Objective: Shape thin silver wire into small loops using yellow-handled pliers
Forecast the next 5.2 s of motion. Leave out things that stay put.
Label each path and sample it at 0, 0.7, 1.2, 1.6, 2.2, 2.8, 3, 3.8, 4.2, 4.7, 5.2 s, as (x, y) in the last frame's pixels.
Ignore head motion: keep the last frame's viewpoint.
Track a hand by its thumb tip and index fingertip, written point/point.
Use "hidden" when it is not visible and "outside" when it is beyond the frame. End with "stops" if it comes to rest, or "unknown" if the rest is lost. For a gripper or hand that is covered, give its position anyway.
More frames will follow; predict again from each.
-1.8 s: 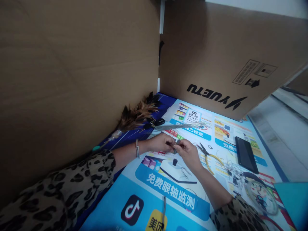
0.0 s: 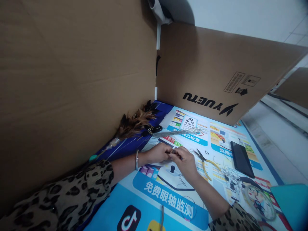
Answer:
small bundle of short silver wires: (172, 151) (170, 152) (171, 152) (171, 151) (172, 150) (171, 144) (171, 145) (175, 147) (176, 149) (174, 149) (173, 149)
left hand: (172, 157)/(167, 158) (173, 158)/(168, 160) (174, 157)/(167, 159) (173, 154)/(170, 157) (173, 153)/(171, 157) (174, 147)/(175, 149) (174, 146)/(175, 147) (177, 154)/(176, 156) (176, 155)/(175, 158) (174, 155)/(171, 158) (174, 155)/(172, 158)
right hand: (173, 154)/(172, 156) (172, 156)/(170, 151) (173, 155)/(172, 155) (173, 153)/(174, 154) (173, 152)/(174, 154) (179, 148)/(176, 147) (178, 148)/(176, 147) (179, 148)/(177, 148) (179, 148)/(178, 147) (177, 149)/(175, 150) (177, 150)/(174, 149)

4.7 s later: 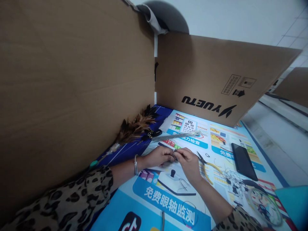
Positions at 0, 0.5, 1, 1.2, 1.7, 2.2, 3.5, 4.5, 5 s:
small bundle of short silver wires: (173, 153) (173, 153) (173, 153) (172, 153) (172, 154) (171, 154) (173, 153) (175, 157) (176, 159)
left hand: (174, 159)/(171, 162) (174, 158)/(172, 162) (174, 158)/(172, 162) (174, 159)/(171, 162) (174, 158)/(172, 162) (174, 158)/(172, 162) (175, 160)/(172, 163) (177, 161)/(175, 163) (177, 162)/(178, 164)
right hand: (177, 153)/(175, 154) (176, 154)/(174, 153) (176, 155)/(173, 152) (176, 154)/(173, 152) (176, 154)/(173, 153) (176, 154)/(173, 153) (177, 152)/(173, 151) (185, 143)/(183, 147) (187, 134)/(186, 137)

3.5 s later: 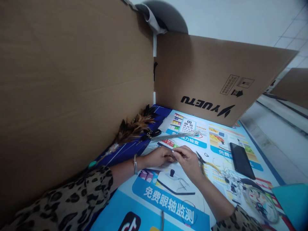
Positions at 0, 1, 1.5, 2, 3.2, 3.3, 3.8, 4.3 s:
small bundle of short silver wires: (172, 153) (175, 156) (176, 159) (175, 159) (170, 156) stops
right hand: (176, 152)/(173, 151) (184, 143)/(182, 147) (186, 134)/(185, 137) (178, 139)/(176, 139) (174, 158)/(171, 155) (173, 158)/(171, 156) (176, 152)/(173, 154) (175, 153)/(174, 156)

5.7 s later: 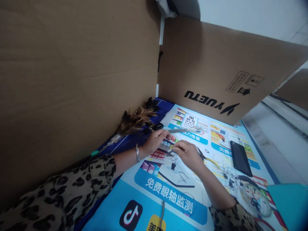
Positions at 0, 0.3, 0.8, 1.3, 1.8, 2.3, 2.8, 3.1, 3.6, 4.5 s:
small bundle of short silver wires: (170, 150) (188, 139) (188, 150) (165, 150) (167, 152) (192, 141) (194, 150) (195, 151) (194, 151) (213, 148)
left hand: (167, 132)/(171, 138) (169, 134)/(172, 139) (171, 137)/(173, 139) (163, 128)/(166, 130) (162, 127)/(165, 129) (166, 130)/(169, 134) (181, 186)/(194, 178) (179, 178)/(189, 170) (169, 153)/(175, 149) (170, 158)/(178, 151)
right hand: (175, 147)/(174, 149) (195, 137)/(193, 138) (194, 147)/(192, 150) (168, 145)/(166, 148) (171, 145)/(170, 148) (201, 139)/(198, 141) (204, 148)/(202, 150) (204, 149)/(202, 150) (204, 149)/(201, 151) (220, 145)/(219, 148)

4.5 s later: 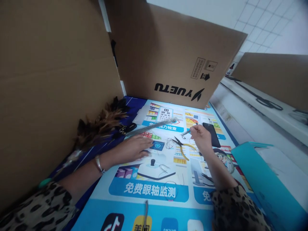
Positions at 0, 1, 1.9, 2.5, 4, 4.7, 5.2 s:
small bundle of short silver wires: (187, 133) (179, 132) (178, 133) (177, 132) hidden (178, 133) (178, 133)
left hand: (148, 154)/(155, 146) (149, 153)/(155, 143) (148, 147)/(154, 140) (147, 145)/(153, 142) (155, 150)/(158, 145) (149, 151)/(152, 154) (143, 138)/(141, 142)
right hand: (192, 129)/(191, 131) (183, 127)/(185, 132) (183, 133)/(180, 132) (184, 134)/(180, 133) (165, 145)/(165, 147) (160, 150)/(161, 151) (163, 153)/(165, 153)

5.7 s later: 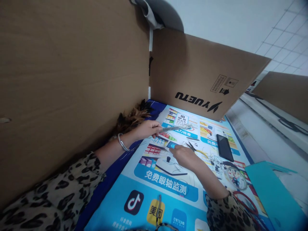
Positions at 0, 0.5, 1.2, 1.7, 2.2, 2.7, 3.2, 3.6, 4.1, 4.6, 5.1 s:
small bundle of short silver wires: (159, 147) (158, 146) (163, 147) (171, 142) (185, 137) (189, 139) (190, 138) stops
left hand: (163, 129)/(161, 132) (164, 133)/(162, 136) (166, 139)/(162, 143) (169, 144)/(165, 147) (162, 140)/(159, 140) (162, 138)/(160, 138) (145, 141)/(146, 140) (141, 143)/(143, 145) (136, 144)/(137, 145) (168, 148)/(164, 149) (166, 146)/(164, 146)
right hand: (177, 156)/(173, 154) (176, 154)/(171, 152) (172, 150)/(166, 146) (176, 139)/(174, 143) (185, 135)/(185, 138) (188, 138)/(189, 143) (190, 137)/(192, 143) stops

